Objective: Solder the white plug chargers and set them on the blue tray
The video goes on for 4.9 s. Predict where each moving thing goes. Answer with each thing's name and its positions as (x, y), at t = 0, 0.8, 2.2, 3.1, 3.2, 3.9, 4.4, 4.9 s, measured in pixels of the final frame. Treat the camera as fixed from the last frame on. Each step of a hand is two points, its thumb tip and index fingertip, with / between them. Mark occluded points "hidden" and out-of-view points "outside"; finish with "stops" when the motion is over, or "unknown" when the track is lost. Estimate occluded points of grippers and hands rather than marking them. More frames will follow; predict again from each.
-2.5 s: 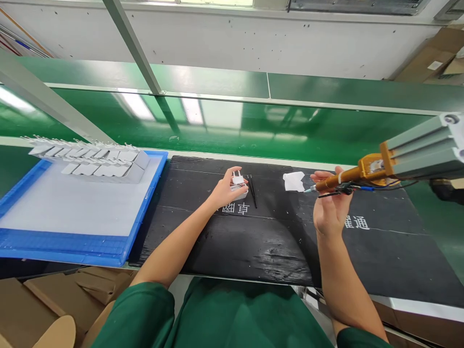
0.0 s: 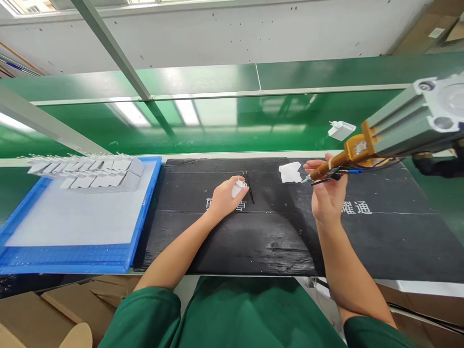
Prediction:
white plug charger: (239, 189) (241, 188) (223, 177) (173, 173) stops
white plug charger: (342, 130) (342, 130) (342, 130) (342, 130) (342, 130) (241, 180) (219, 198) (225, 197)
orange and silver pneumatic dispensing tool: (362, 148) (354, 151) (353, 148) (342, 150) (339, 147) (340, 151) (328, 170) (329, 164)
left hand: (246, 188)/(244, 183) (246, 188)/(245, 182) (228, 179)/(223, 168) (267, 150)/(244, 128) (272, 142)/(247, 125) (232, 178)/(236, 154) (233, 196)/(220, 167) (239, 201)/(238, 184)
right hand: (315, 184)/(326, 159) (313, 183)/(319, 165) (314, 181)/(317, 168) (309, 183)/(312, 167) (307, 182)/(309, 168) (310, 186)/(314, 170) (279, 218)/(279, 178) (243, 211)/(249, 175)

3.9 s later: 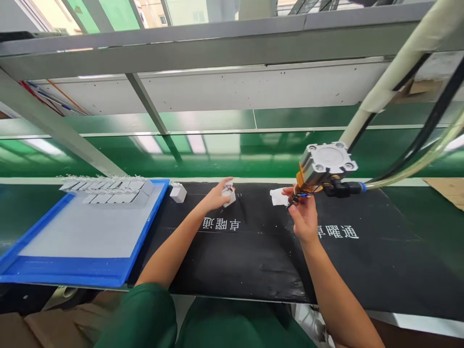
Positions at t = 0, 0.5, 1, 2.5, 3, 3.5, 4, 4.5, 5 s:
white plug charger: (229, 195) (213, 209) (217, 212) (213, 215) (219, 212) (219, 208) (222, 210) (223, 212) (228, 212)
orange and silver pneumatic dispensing tool: (308, 177) (287, 189) (277, 182) hidden hidden (275, 186) (323, 175) (337, 171) (332, 165)
left hand: (228, 199)/(233, 178) (229, 215)/(218, 188) (233, 220)/(233, 204) (234, 221)/(231, 209) (235, 220)/(232, 204) (232, 216)/(231, 203) (231, 218)/(233, 206) (230, 214)/(232, 207) (232, 221)/(231, 209)
right hand: (289, 205)/(291, 192) (256, 226)/(258, 195) (228, 219)/(235, 191) unknown

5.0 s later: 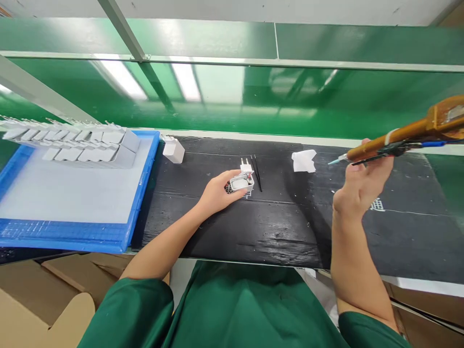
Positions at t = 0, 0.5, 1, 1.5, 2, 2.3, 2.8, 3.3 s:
white plug charger: (242, 181) (240, 183) (238, 186) stops
orange and silver pneumatic dispensing tool: (448, 119) (447, 119) (447, 119) (444, 118) (435, 118) (423, 121) (413, 121) (406, 117)
left hand: (245, 190)/(243, 175) (240, 192)/(240, 177) (229, 187)/(232, 188) (230, 185)/(229, 189) (232, 179)/(230, 179) (250, 188)/(250, 170) (238, 192)/(251, 171) (248, 192)/(243, 185)
right hand: (350, 170)/(386, 145) (347, 170)/(382, 146) (346, 171)/(381, 147) (344, 171)/(380, 145) (344, 170)/(377, 145) (341, 170)/(370, 146) (340, 169)/(369, 146) (340, 168)/(365, 145)

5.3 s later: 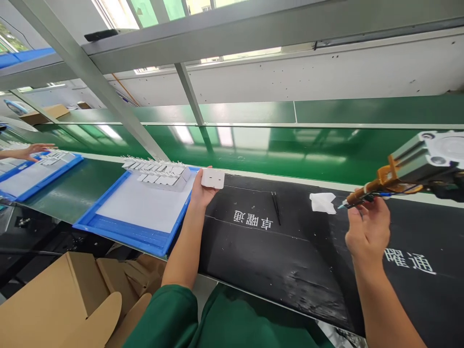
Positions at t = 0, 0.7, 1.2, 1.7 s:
white plug charger: (218, 180) (208, 181) (168, 200) (173, 200)
white plug charger: (207, 178) (196, 181) (160, 197) (165, 197)
orange and silver pneumatic dispensing tool: (390, 176) (393, 175) (373, 188) (375, 187)
left hand: (201, 169)/(210, 167) (189, 167)/(199, 163) (174, 199)/(164, 188) (182, 201)/(163, 184)
right hand: (347, 208)/(362, 194) (346, 211)/(371, 191) (343, 210)/(363, 186) (342, 209)/(366, 187)

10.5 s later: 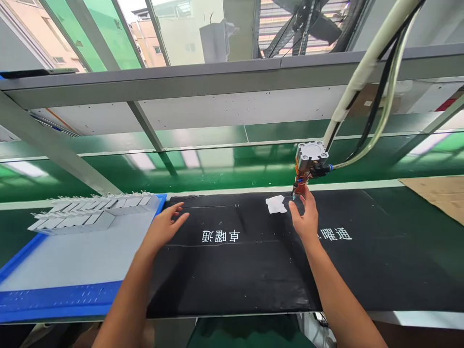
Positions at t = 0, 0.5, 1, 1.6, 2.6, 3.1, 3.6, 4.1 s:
orange and silver pneumatic dispensing tool: (304, 167) (307, 153) stops
left hand: (186, 215)/(184, 205) (245, 235)/(249, 231) (239, 231)/(238, 238) (239, 232)/(241, 236) (242, 235)/(244, 239) (243, 233)/(245, 236) stops
right hand: (291, 202)/(302, 184) (257, 221)/(252, 210) (244, 233)/(232, 226) (246, 238)/(232, 230) (246, 237)/(232, 230) (247, 233)/(240, 217) (248, 231)/(241, 217) (248, 232)/(238, 220)

